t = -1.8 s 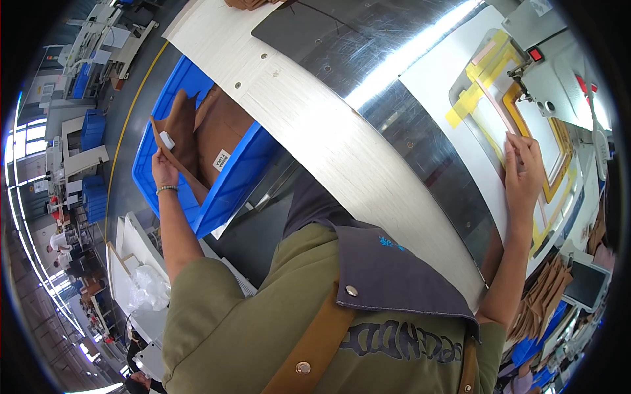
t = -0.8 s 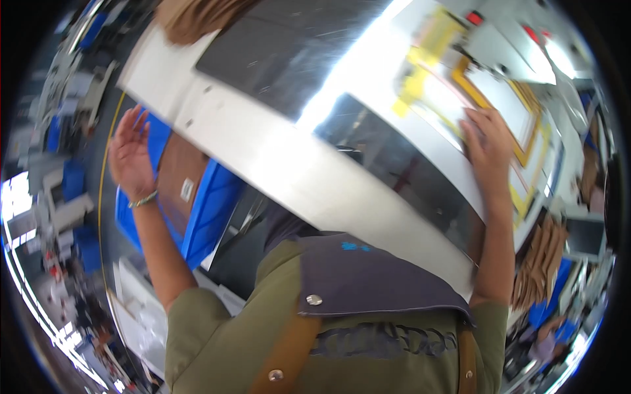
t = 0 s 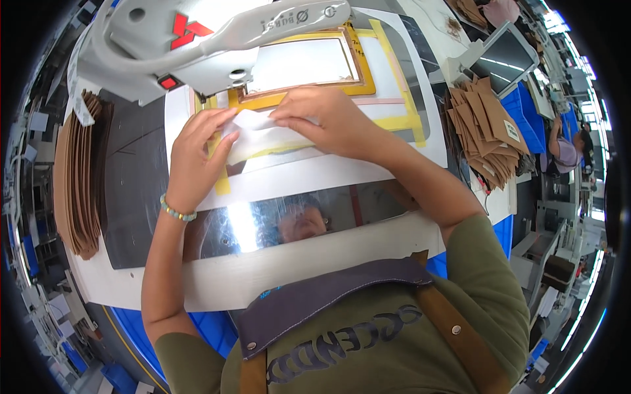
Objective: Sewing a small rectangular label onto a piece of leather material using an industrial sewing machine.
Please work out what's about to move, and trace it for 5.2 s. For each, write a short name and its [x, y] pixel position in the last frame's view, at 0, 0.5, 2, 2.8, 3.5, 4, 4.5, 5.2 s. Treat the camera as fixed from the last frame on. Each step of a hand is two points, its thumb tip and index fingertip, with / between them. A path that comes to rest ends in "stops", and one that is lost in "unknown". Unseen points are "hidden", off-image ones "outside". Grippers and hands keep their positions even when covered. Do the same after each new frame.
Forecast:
thin white backing sheet: [256, 124] [281, 74] [294, 66] [303, 67] stops
red thread snips on a black cord: hidden hidden hidden hidden hidden hidden [491, 189] [509, 179]
long white printed tape strip: [79, 106] [79, 106] [79, 106] [79, 106] [79, 106] [74, 88] [68, 91] [74, 79]
left hand: [232, 136]/[232, 114] [246, 149]/[233, 118] [251, 144]/[233, 107] [242, 186]/[239, 150] [232, 178]/[235, 153] [98, 145]/[110, 118] [67, 129]/[83, 111] [84, 132]/[99, 120]
right hand: [281, 121]/[278, 114] [304, 79]/[312, 80] [347, 76]/[344, 79] [393, 223]/[380, 228] [372, 147]/[373, 145] [436, 100]/[437, 97] [518, 180]/[518, 175] [506, 185]/[505, 172]

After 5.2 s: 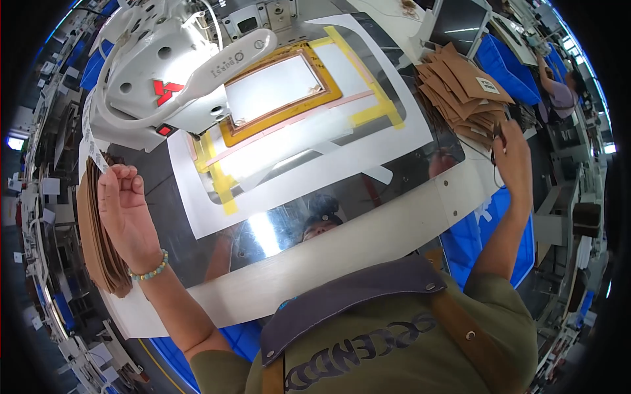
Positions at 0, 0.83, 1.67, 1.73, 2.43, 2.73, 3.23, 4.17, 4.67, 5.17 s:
red thread snips on a black cord: [499, 133] [149, 147] [132, 153] [131, 154] [134, 151] [199, 170] [287, 198] stops
small cut piece of tape: hidden hidden hidden hidden hidden [137, 180] [264, 183] hidden hidden hidden
left hand: [105, 180]/[116, 169] [116, 174]/[122, 167] [115, 172]/[123, 164] [115, 173]/[123, 164] [112, 175]/[122, 167] [141, 185]/[149, 183] [262, 192]/[257, 187] [261, 183]/[242, 151] [277, 168]/[247, 145] [276, 163]/[247, 144]
right hand: [499, 140]/[494, 128] [145, 156]/[143, 149] [118, 167]/[132, 178] [117, 167]/[128, 178] [117, 168]/[118, 170] [198, 187]/[199, 185] [276, 184]/[272, 175] [252, 108]/[250, 109] [259, 116]/[256, 113] [255, 125]/[255, 117]

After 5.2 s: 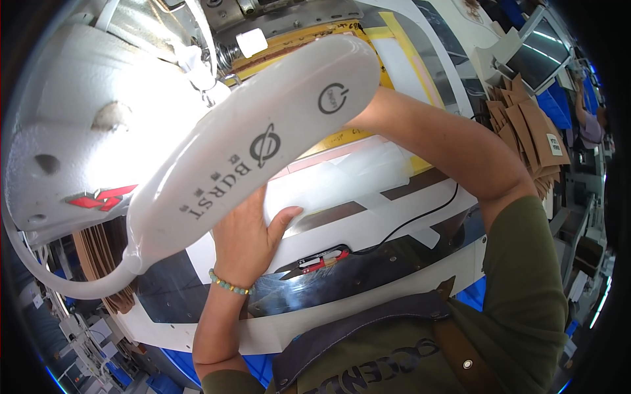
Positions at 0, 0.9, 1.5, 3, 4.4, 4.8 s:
left hand: [301, 207]/[261, 166] [294, 222]/[260, 188] [295, 224]/[261, 181] [294, 219]/[261, 171] [246, 239]/[231, 204] [299, 231]/[289, 191]
right hand: [274, 144]/[274, 130] [263, 136]/[259, 127] [282, 132]/[277, 132] [268, 130]/[268, 130] [418, 185]/[429, 168] [358, 207]/[357, 189]

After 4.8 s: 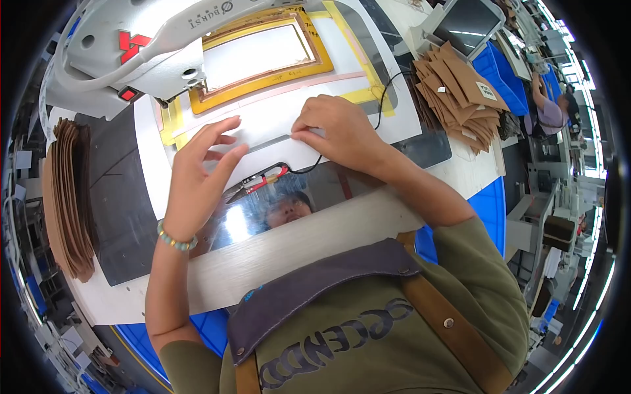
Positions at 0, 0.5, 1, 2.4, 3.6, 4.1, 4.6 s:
thin white backing sheet: [271, 123] [279, 126] [269, 29] [249, 61] [254, 59] stops
left hand: [244, 150]/[239, 119] [270, 133]/[263, 105] [207, 136]/[202, 124] [215, 134]/[198, 106] [213, 133]/[197, 106] [216, 133]/[200, 107] [187, 142]/[168, 114]
right hand: [298, 141]/[297, 127] [298, 135]/[293, 125] [283, 34]/[270, 28] [296, 63]/[295, 61] [301, 41]/[302, 48] [261, 45]/[256, 52] [241, 61]/[223, 63]

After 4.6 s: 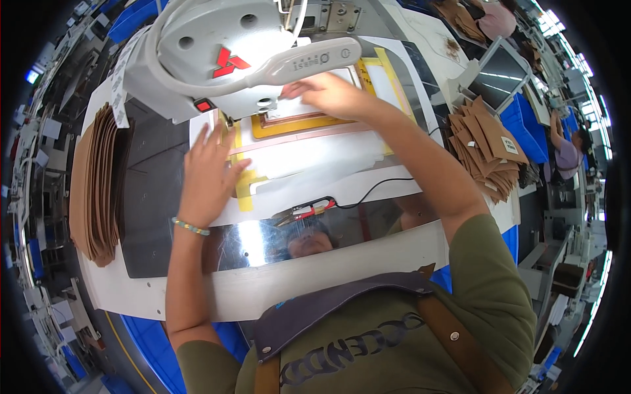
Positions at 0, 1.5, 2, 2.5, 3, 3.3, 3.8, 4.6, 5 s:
large brown leather panel: [83, 182] [107, 174] [163, 177] [197, 149] [173, 158] [166, 165] [152, 188] [183, 157] [275, 112]
left hand: [239, 161]/[224, 130] [137, 201]/[137, 190] [144, 247]/[140, 238] [145, 210]/[145, 197] [116, 225]/[114, 218] [112, 233]/[112, 228] [110, 259]/[107, 252] [133, 226]/[134, 219] [178, 176]/[183, 163]
right hand: [300, 95]/[283, 94] [313, 182]/[298, 169] [241, 178]/[239, 174] [293, 149]/[295, 148] [246, 163]/[247, 160] [237, 170]/[230, 163] [233, 170]/[228, 169] [266, 157]/[268, 158] [360, 136]/[362, 138]

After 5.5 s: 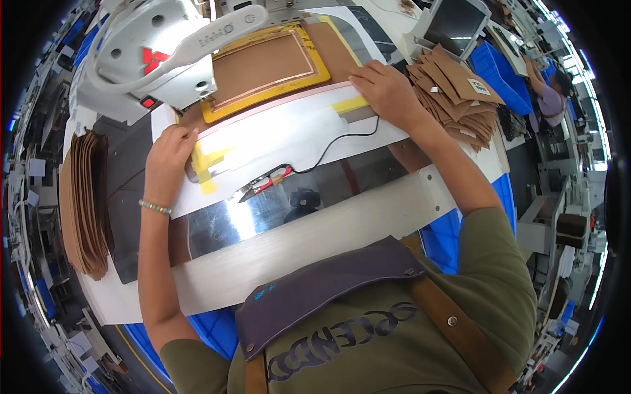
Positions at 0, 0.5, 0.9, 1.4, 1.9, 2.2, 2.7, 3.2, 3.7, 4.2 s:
small brown leather pocket piece with white label: [466, 79] [466, 79] [466, 79] [466, 79] [466, 79] [466, 79] [462, 76] [392, 49] [380, 63] [378, 63]
left hand: [185, 148]/[193, 129] [188, 159]/[186, 132] [194, 160]/[190, 131] [197, 159]/[190, 136] [185, 163]/[182, 136] [174, 168]/[171, 141] [159, 152]/[153, 137] [194, 153]/[189, 126] [191, 158]/[186, 131] [190, 159]/[185, 133]
right hand: [361, 90]/[355, 79] [357, 101]/[353, 76] [363, 99]/[358, 75] [362, 100]/[357, 78] [358, 98]/[356, 76] [454, 58]/[453, 50] [472, 74]/[476, 76] [399, 39]/[397, 33] [346, 96]/[339, 73] [346, 98]/[340, 73]

